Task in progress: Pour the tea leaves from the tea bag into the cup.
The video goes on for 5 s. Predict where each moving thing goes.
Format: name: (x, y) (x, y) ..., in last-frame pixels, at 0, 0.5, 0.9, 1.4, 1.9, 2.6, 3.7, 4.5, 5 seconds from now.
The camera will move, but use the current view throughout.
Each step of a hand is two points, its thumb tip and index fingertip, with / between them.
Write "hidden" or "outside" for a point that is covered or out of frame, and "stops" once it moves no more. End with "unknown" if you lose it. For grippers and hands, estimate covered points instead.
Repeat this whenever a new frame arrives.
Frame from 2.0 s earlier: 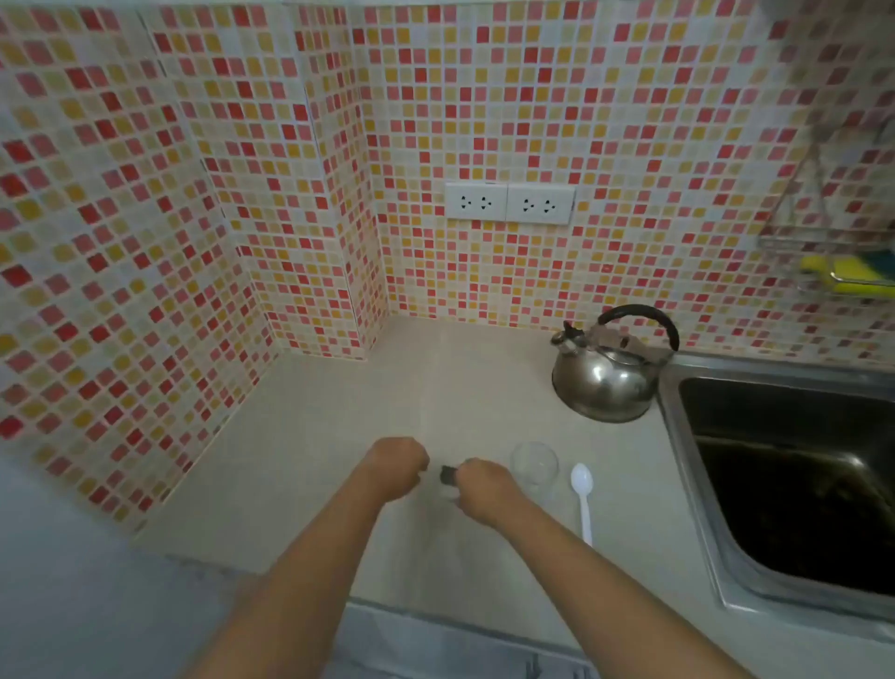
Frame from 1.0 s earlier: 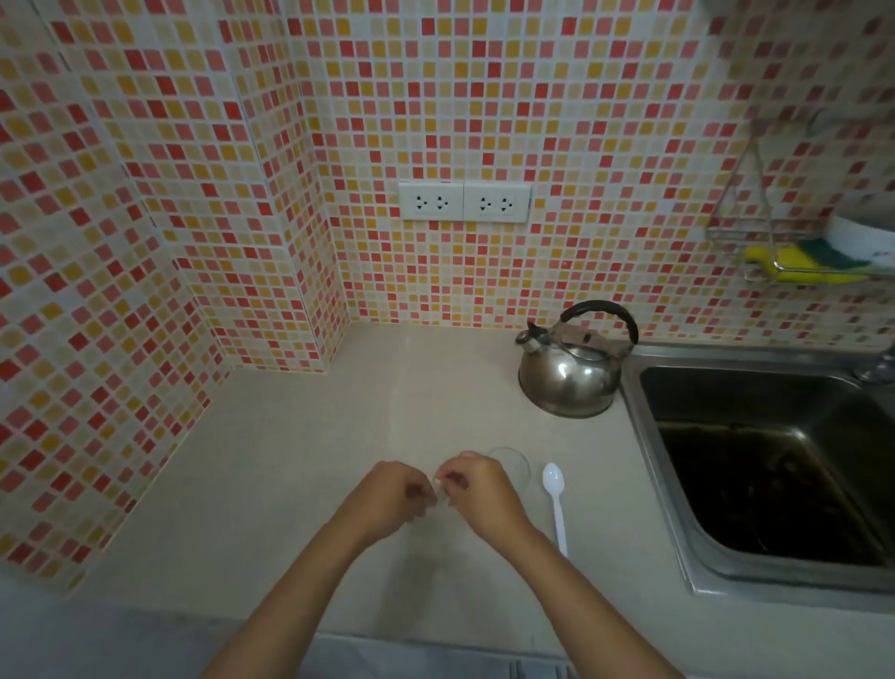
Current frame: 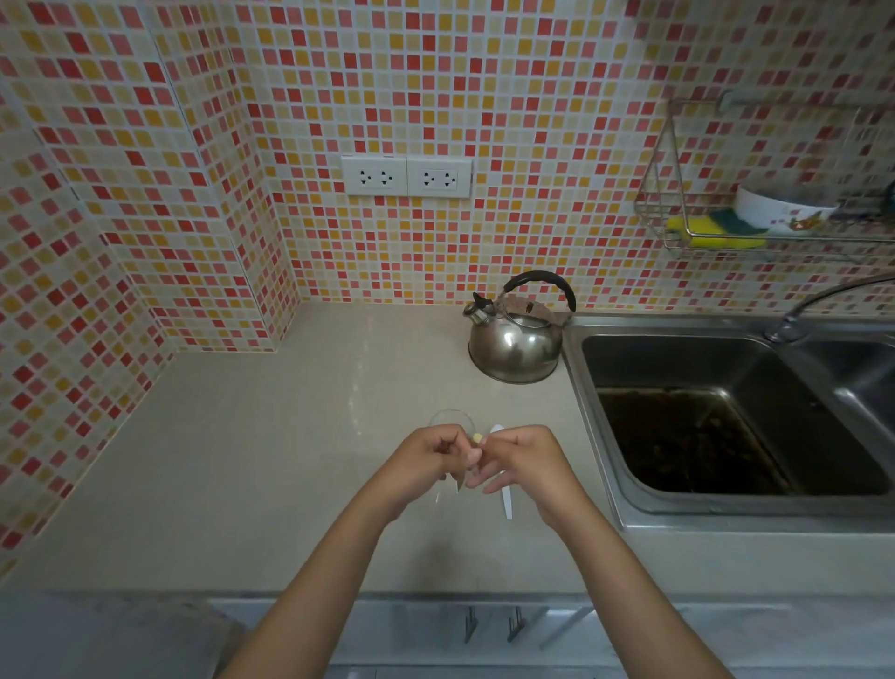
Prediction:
small clear plastic tea bag: (464, 470) (472, 459) (470, 448) (461, 434) (443, 423) (409, 407) (447, 416) (460, 426) (460, 424)
white plastic spoon: (506, 493) (506, 493) (506, 493) (506, 493) (506, 493) (517, 424) (493, 422) (497, 427) (496, 429)
left hand: (479, 451)/(466, 463) (470, 455)/(465, 470) (467, 447)/(480, 418) (479, 450)/(469, 407) (452, 426)/(446, 395) (425, 418)/(419, 385) (439, 413)/(446, 404) stops
right hand: (476, 438)/(470, 462) (486, 453)/(479, 465) (490, 447)/(492, 463) (484, 421)/(484, 435) (481, 389)/(482, 401) (518, 433)/(517, 437) (506, 428)/(498, 432) (516, 435)/(502, 431) (515, 435)/(500, 428)

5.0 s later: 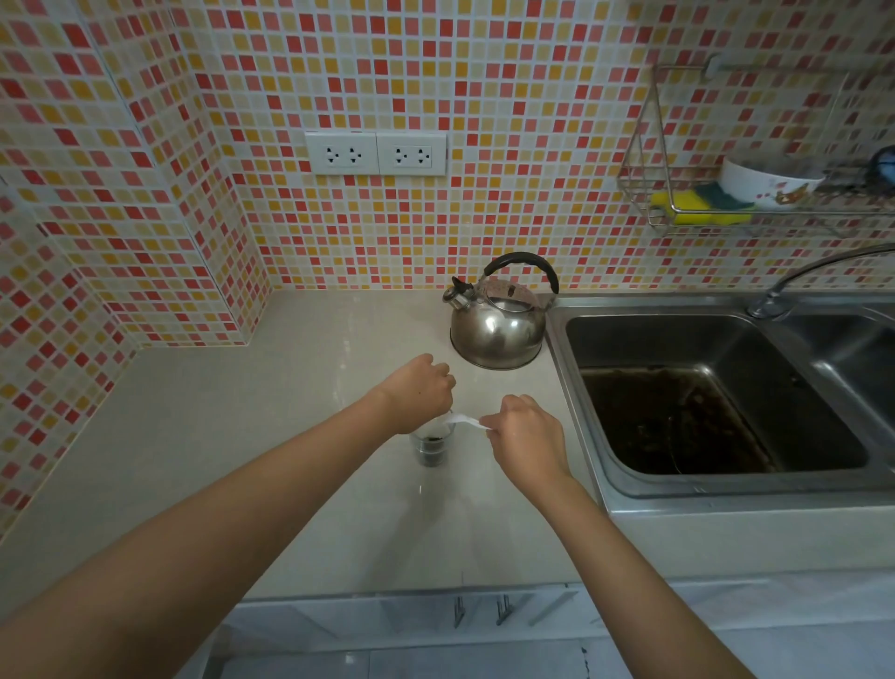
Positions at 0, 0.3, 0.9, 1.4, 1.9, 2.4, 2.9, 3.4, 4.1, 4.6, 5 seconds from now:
small clear plastic tea bag: (441, 417) (436, 411) (419, 407) (417, 409) (408, 405) (426, 391) (428, 407) (428, 413) (346, 435) (354, 469) (360, 465)
white plastic spoon: (477, 423) (482, 425) (484, 426) (503, 454) (497, 463) (500, 472) stops
left hand: (419, 401)/(429, 394) (415, 403)/(430, 390) (410, 410)/(423, 387) (413, 412)/(427, 384) (410, 413)/(419, 378) (446, 407)/(432, 370) (424, 388)/(425, 389) (424, 391)/(426, 392) (329, 439)/(327, 430) (343, 465)/(341, 469) (338, 470)/(339, 451)
right hand: (497, 427)/(481, 420) (496, 427)/(481, 423) (496, 433)/(491, 439) (502, 464)/(508, 465) (491, 466)/(503, 470) (442, 400)/(440, 401) (442, 390)/(438, 389) (437, 392)/(435, 394) (364, 444)/(353, 431) (378, 464)/(368, 457) (368, 518)/(374, 505)

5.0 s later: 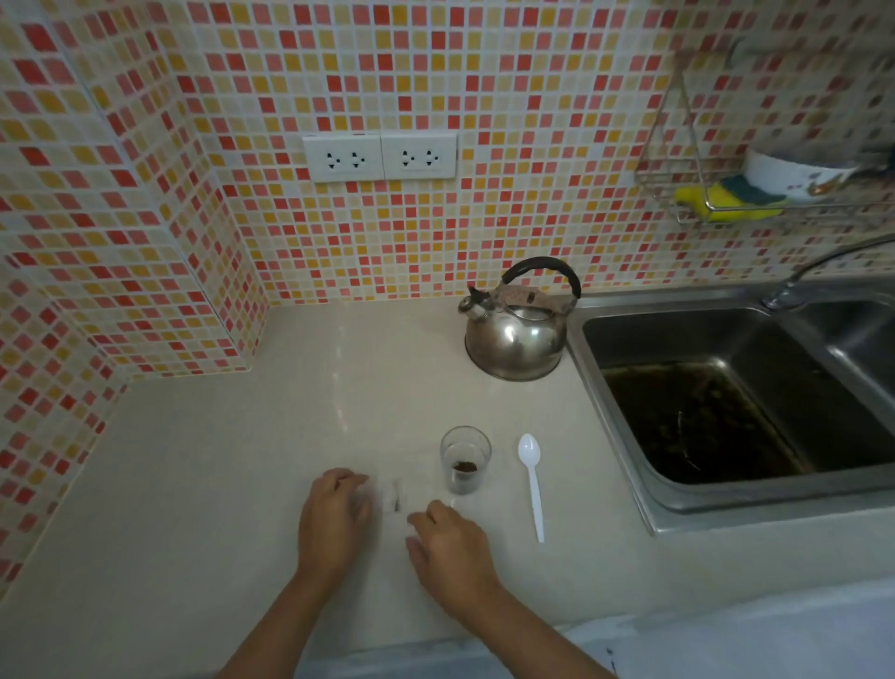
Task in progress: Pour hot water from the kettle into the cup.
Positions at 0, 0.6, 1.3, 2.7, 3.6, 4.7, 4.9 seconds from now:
steel kettle with black handle: (516, 332) (516, 332) (521, 332) (588, 435) (594, 449) stops
left hand: (365, 506)/(364, 485) (467, 325)/(464, 314) (473, 298)/(472, 290) (501, 409)/(498, 389) stops
right hand: (407, 562)/(411, 545) (545, 337)/(556, 314) (526, 281)/(524, 264) (551, 376)/(535, 352) (552, 389)/(538, 367) stops

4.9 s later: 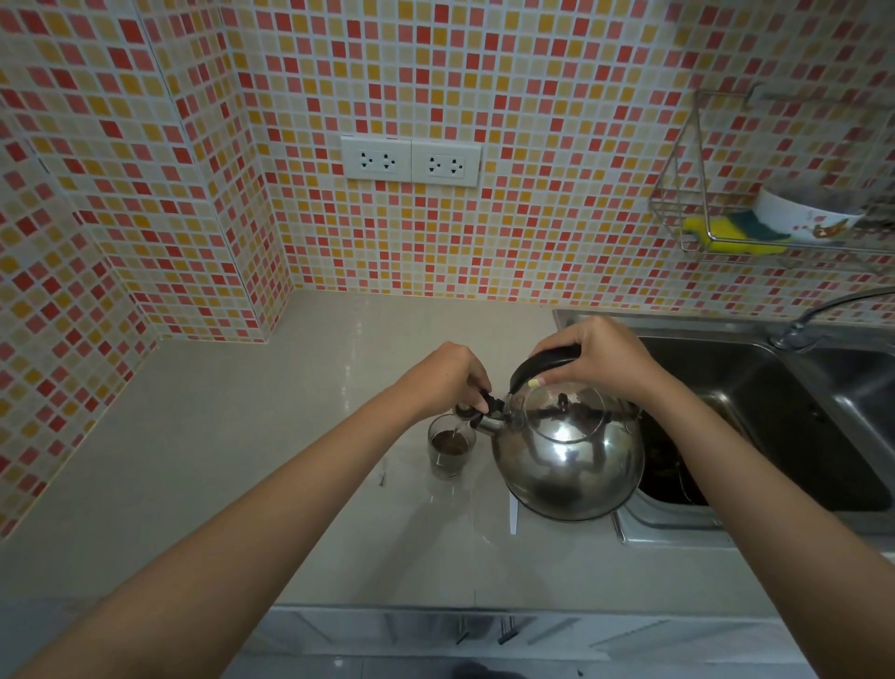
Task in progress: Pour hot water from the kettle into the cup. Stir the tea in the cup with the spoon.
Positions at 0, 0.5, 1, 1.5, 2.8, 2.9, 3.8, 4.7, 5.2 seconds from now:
white plastic spoon: (513, 512) (513, 512) (513, 512) (513, 512) (513, 512) (514, 488) (512, 406) (467, 428) (469, 433)
steel kettle with black handle: (566, 445) (550, 409) (528, 358) (521, 346) stops
left hand: (485, 403)/(489, 385) (475, 361)/(481, 348) (466, 312)/(467, 310) (465, 305)/(466, 304) (458, 448)/(447, 400) (455, 472)/(445, 409) (460, 471)/(443, 420) stops
right hand: (533, 380)/(525, 356) (545, 341)/(551, 327) (525, 304)/(537, 298) (521, 296)/(532, 291) (507, 425)/(512, 413) (508, 452)/(514, 445) (520, 407)/(516, 405) (463, 423)/(459, 429) (467, 421)/(466, 435)

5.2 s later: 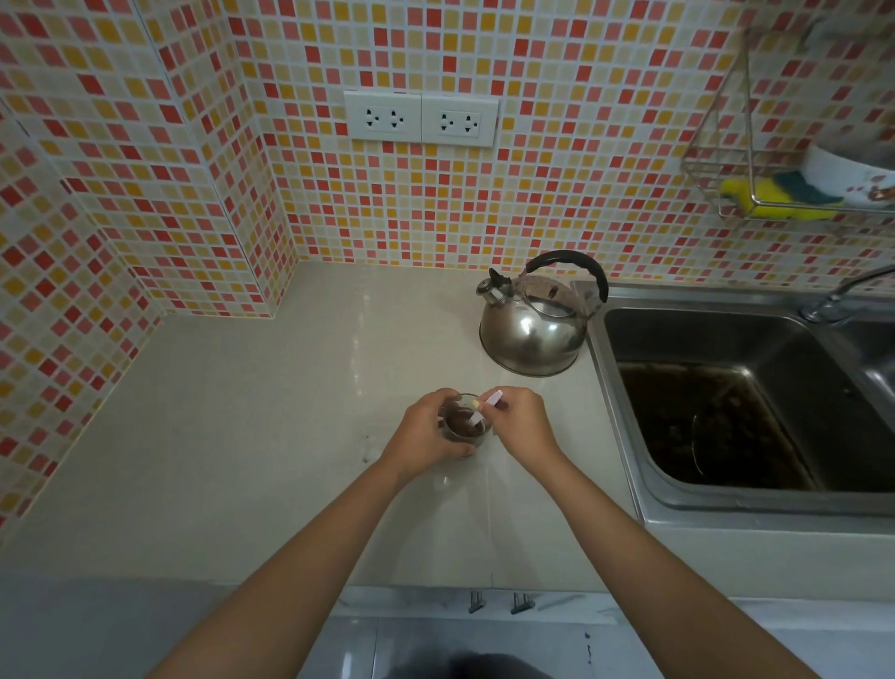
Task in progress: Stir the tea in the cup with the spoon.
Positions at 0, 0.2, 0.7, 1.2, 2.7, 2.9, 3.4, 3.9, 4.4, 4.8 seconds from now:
right hand: (483, 401)/(483, 416) (491, 400)/(484, 410) (496, 379)/(494, 387) (481, 402)/(477, 417) (477, 391)/(469, 398) (485, 396)/(481, 417) (484, 394)/(480, 410) (482, 396)/(477, 409) (481, 399)/(473, 408) (472, 402)/(467, 409)

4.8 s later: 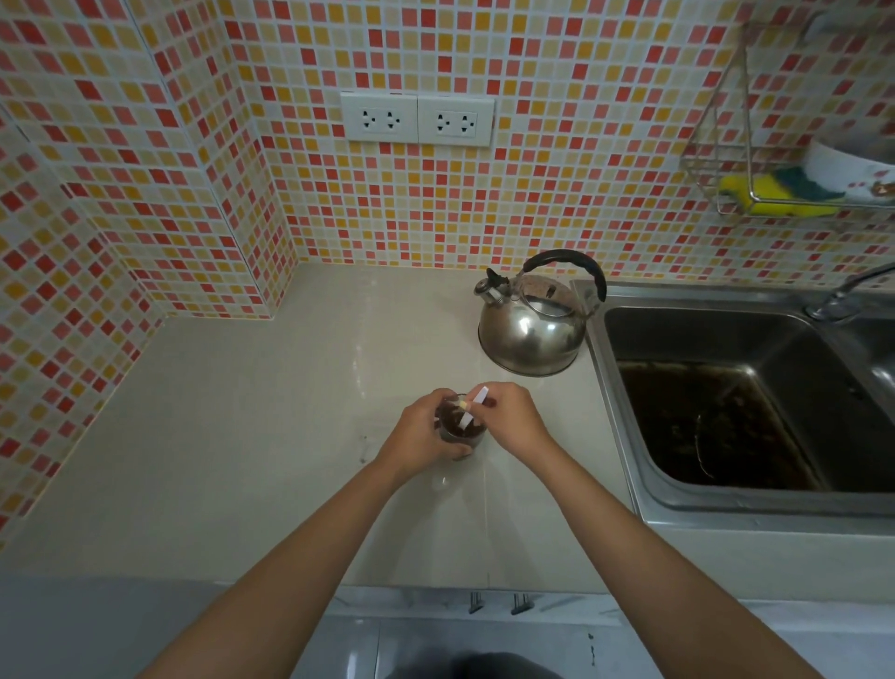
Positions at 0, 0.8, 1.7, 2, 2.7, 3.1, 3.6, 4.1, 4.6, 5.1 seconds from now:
white plastic spoon: (471, 412) (487, 396) (479, 405) (481, 406) (483, 411) (475, 401) (477, 405) (469, 410) (466, 410) (484, 406)
right hand: (468, 402)/(463, 409) (495, 381)/(488, 386) (476, 397)/(470, 409) (479, 397)/(472, 409) (486, 400)/(480, 418) (475, 387)/(468, 397) (478, 400)/(471, 408) (468, 405)/(461, 411) (461, 405)/(459, 414) (482, 398)/(476, 417)

